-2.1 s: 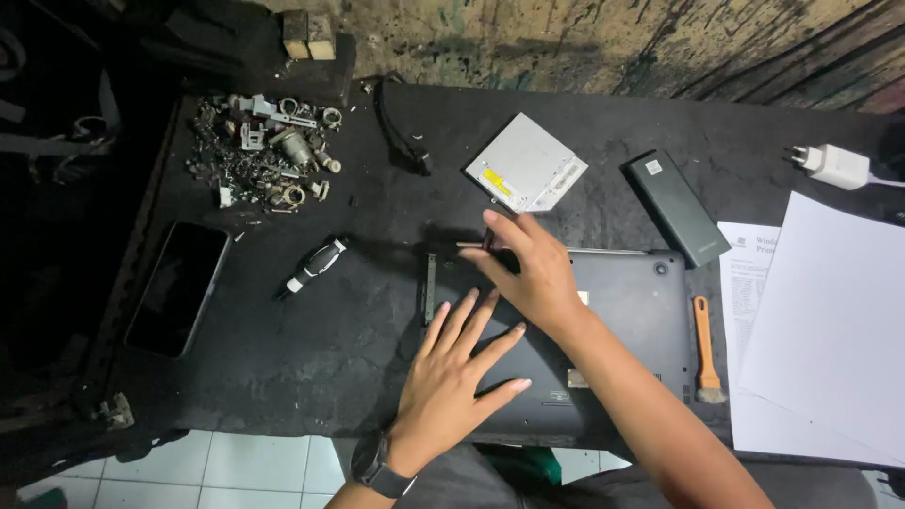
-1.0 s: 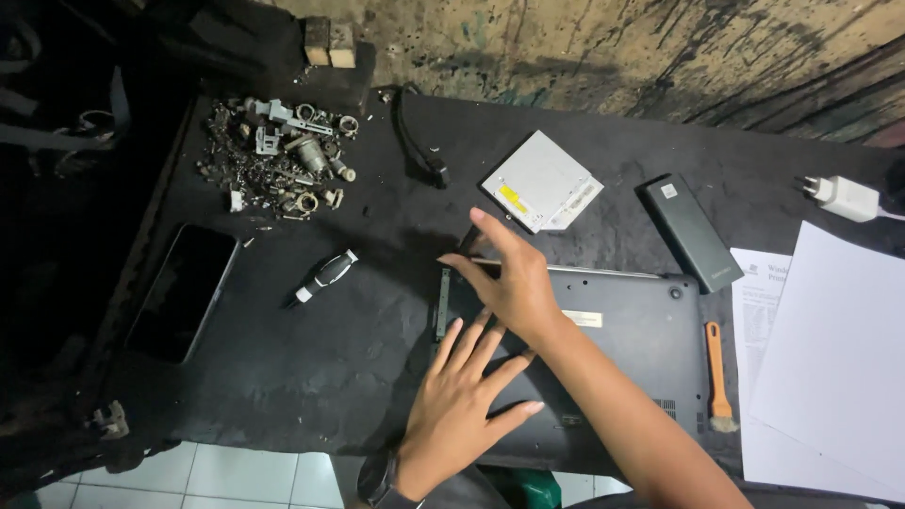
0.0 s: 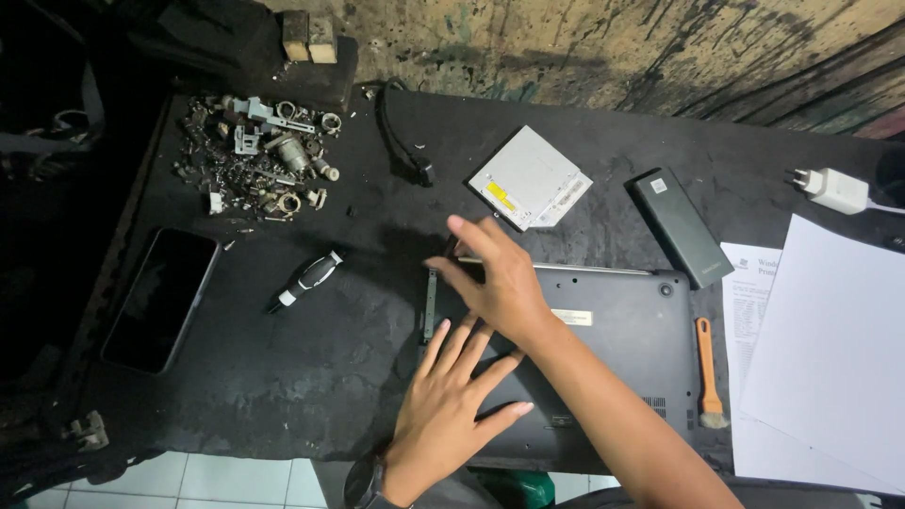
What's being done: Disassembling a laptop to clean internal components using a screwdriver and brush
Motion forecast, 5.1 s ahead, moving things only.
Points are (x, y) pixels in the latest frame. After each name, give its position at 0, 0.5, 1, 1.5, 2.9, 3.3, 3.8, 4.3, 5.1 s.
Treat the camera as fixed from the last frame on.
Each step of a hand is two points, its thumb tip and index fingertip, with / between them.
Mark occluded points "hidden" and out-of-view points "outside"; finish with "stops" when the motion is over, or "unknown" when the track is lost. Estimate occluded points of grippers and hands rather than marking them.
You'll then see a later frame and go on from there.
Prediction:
thin black screwdriver: (451, 247) (451, 250) (450, 247) (528, 205) (604, 397) (610, 398) (616, 398) (615, 397) (803, 415)
left hand: (530, 401)/(522, 357) (529, 406)/(523, 357) (530, 403)/(523, 356) (532, 401)/(530, 346) stops
right hand: (437, 263)/(451, 215) (436, 264)/(448, 220) (441, 263)/(455, 217) (505, 218)/(569, 182) (577, 398)/(643, 396) (583, 403)/(652, 403) (591, 400)/(652, 397) (590, 404)/(651, 396) (749, 404)/(872, 425)

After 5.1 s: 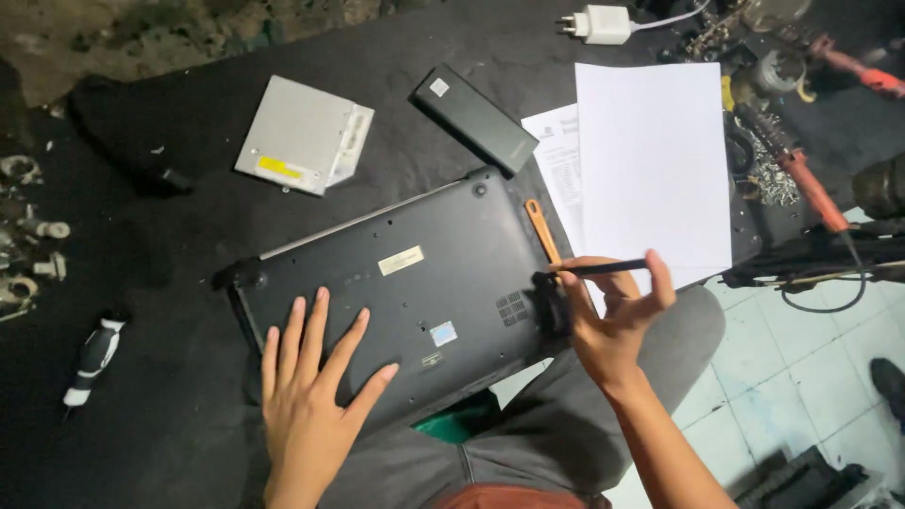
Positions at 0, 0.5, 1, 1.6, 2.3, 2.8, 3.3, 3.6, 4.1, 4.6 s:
thin black screwdriver: (600, 269) (579, 266) (568, 261) (615, 317) (595, 332) (607, 358) (538, 363) (535, 355) (531, 365) (429, 411)
left hand: (389, 366)/(366, 312) (390, 364)/(368, 314) (390, 365)/(370, 312) (391, 364)/(369, 314) (390, 365)/(370, 313) (392, 364)/(369, 312) (390, 364)/(368, 312) (389, 363)/(366, 311) (388, 363)/(365, 312) (354, 379)/(355, 327)
right hand: (566, 277)/(641, 256) (556, 280)/(607, 254) (552, 278)/(591, 245) (583, 324)/(655, 304) (571, 336)/(628, 336) (576, 363)/(659, 365) (509, 364)/(568, 369) (508, 358)/(564, 359) (511, 365)/(557, 365) (421, 412)/(445, 415)

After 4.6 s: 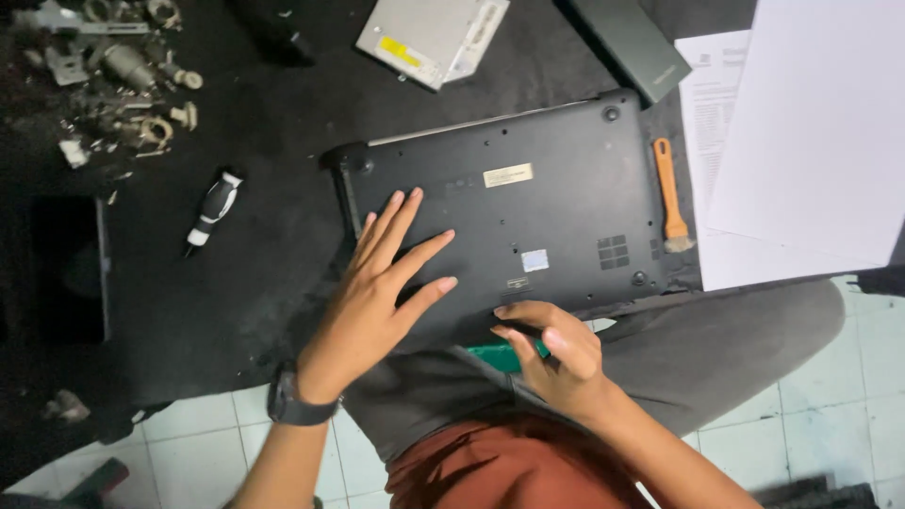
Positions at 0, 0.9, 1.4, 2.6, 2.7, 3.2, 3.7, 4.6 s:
thin black screwdriver: (523, 329) (510, 333) (429, 355) (373, 361) (373, 363) (371, 361) (373, 357) (394, 262)
left hand: (449, 282)/(457, 232) (382, 343)/(411, 237) (373, 350)/(408, 235) (347, 322)/(408, 236) (352, 318)/(410, 237) (360, 325)/(409, 237) (350, 314)/(410, 236) (389, 347)/(387, 220)
right hand: (507, 330)/(550, 334) (509, 331)/(522, 345) (422, 360)/(446, 357) (380, 351)/(350, 372) (387, 345)/(348, 379) (383, 354)/(350, 377) (377, 354)/(353, 373) (378, 283)/(414, 224)

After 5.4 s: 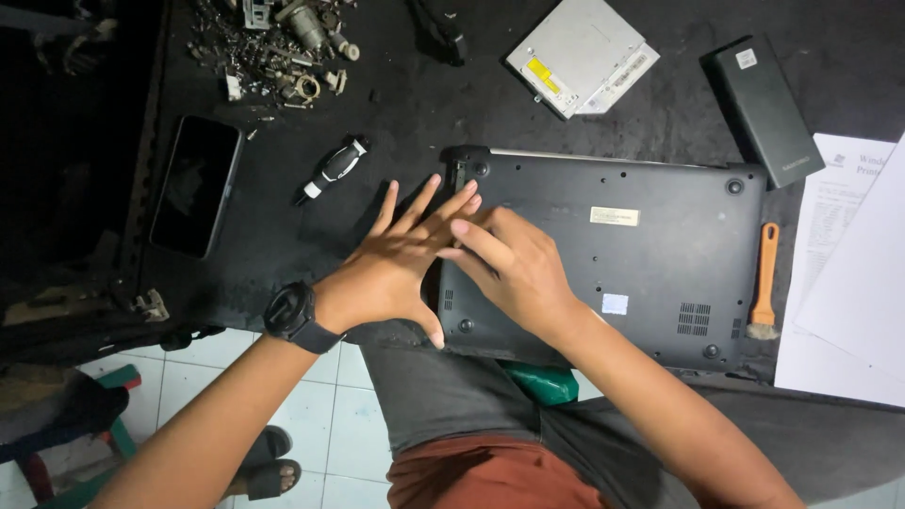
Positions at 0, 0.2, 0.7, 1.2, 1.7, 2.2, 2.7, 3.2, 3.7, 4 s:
thin black screwdriver: (457, 243) hidden hidden hidden hidden hidden (790, 270) (804, 352) outside (765, 381)
dark laptop bottom cover: (597, 259) (597, 259) (597, 259) (597, 259) (597, 259) (597, 259) (597, 259) (597, 271) (696, 148) outside
left hand: (441, 352)/(476, 203) (443, 351)/(476, 203) (441, 351)/(478, 204) (440, 352)/(484, 211) (445, 356)/(477, 206) (451, 355)/(478, 206) (474, 291)/(472, 215) (489, 221)/(460, 237) (467, 87)/(445, 134) outside
right hand: (452, 244)/(459, 225) (453, 247)/(448, 234) (452, 250)/(449, 241) (451, 250)/(452, 233) (449, 257)/(449, 245) (463, 258)/(437, 253) (724, 278)/(790, 230) (790, 359)/(776, 324) (902, 420)/(895, 390) (761, 383)/(751, 349)

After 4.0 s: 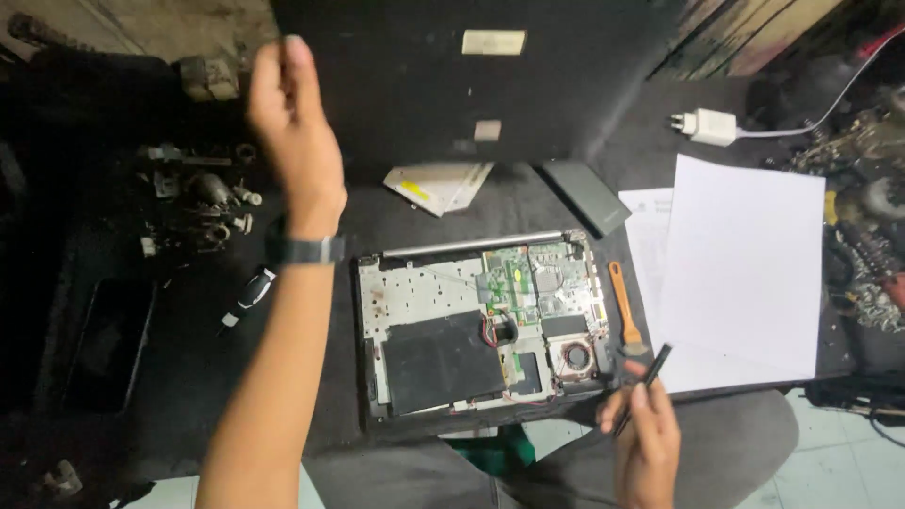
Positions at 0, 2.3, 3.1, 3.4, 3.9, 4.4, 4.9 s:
thin black screwdriver: (642, 387) hidden (509, 390) (508, 378) (529, 374) (497, 368) (507, 358)
flat black laptop battery: (441, 362) (441, 362) (434, 349) (434, 348) (441, 349) (429, 344) (429, 343)
left hand: (291, 51)/(311, 75) (383, 279)/(387, 272) (418, 383)/(402, 335) (424, 385)/(381, 327) (423, 389)/(383, 331) (415, 375)/(376, 326) (414, 378)/(374, 327)
right hand: (639, 390)/(626, 364) outside (499, 397)/(501, 361) (494, 386)/(508, 364) (500, 385)/(502, 381) (491, 378)/(500, 364) (495, 361)/(500, 339)

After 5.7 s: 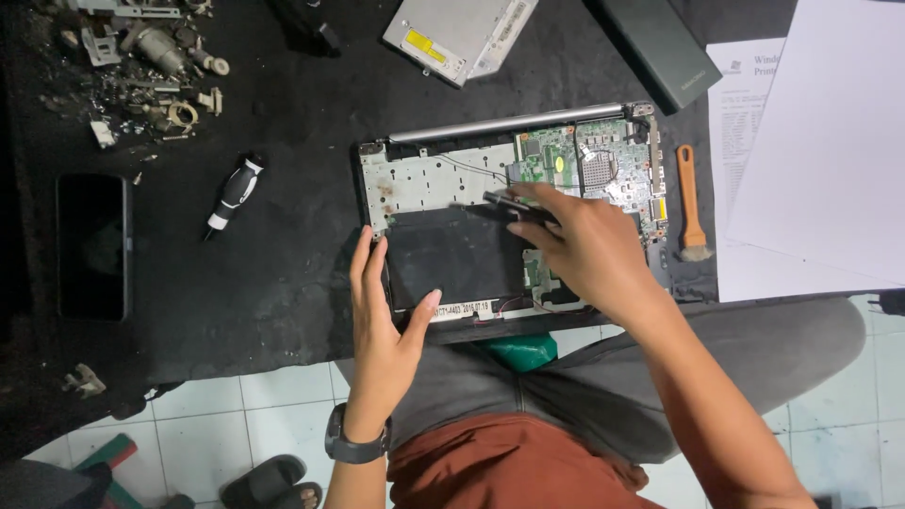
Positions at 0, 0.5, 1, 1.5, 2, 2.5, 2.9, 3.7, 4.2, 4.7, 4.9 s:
thin black screwdriver: (522, 208) (499, 197) (501, 204) (609, 183) (557, 216) (543, 205) (536, 206) (557, 218) (717, 161) (680, 169) (681, 200)
left hand: (431, 294)/(384, 238) (430, 293)/(385, 237) (433, 297)/(372, 236) (437, 293)/(422, 249) (531, 238)/(515, 206) (531, 238)/(515, 206) (536, 242)/(519, 209) (532, 253)/(523, 193) (472, 221)/(454, 219) (437, 212)/(450, 186) (397, 210)/(411, 197)
right hand: (516, 226)/(515, 190) (510, 225)/(507, 201) (510, 237)/(508, 210) (574, 200)/(583, 200) (547, 219)/(558, 208) (545, 221)/(556, 208) (548, 223)/(554, 208) (556, 220)/(558, 214) (704, 179)/(697, 158) (685, 196)/(695, 157) (697, 198)/(707, 178)

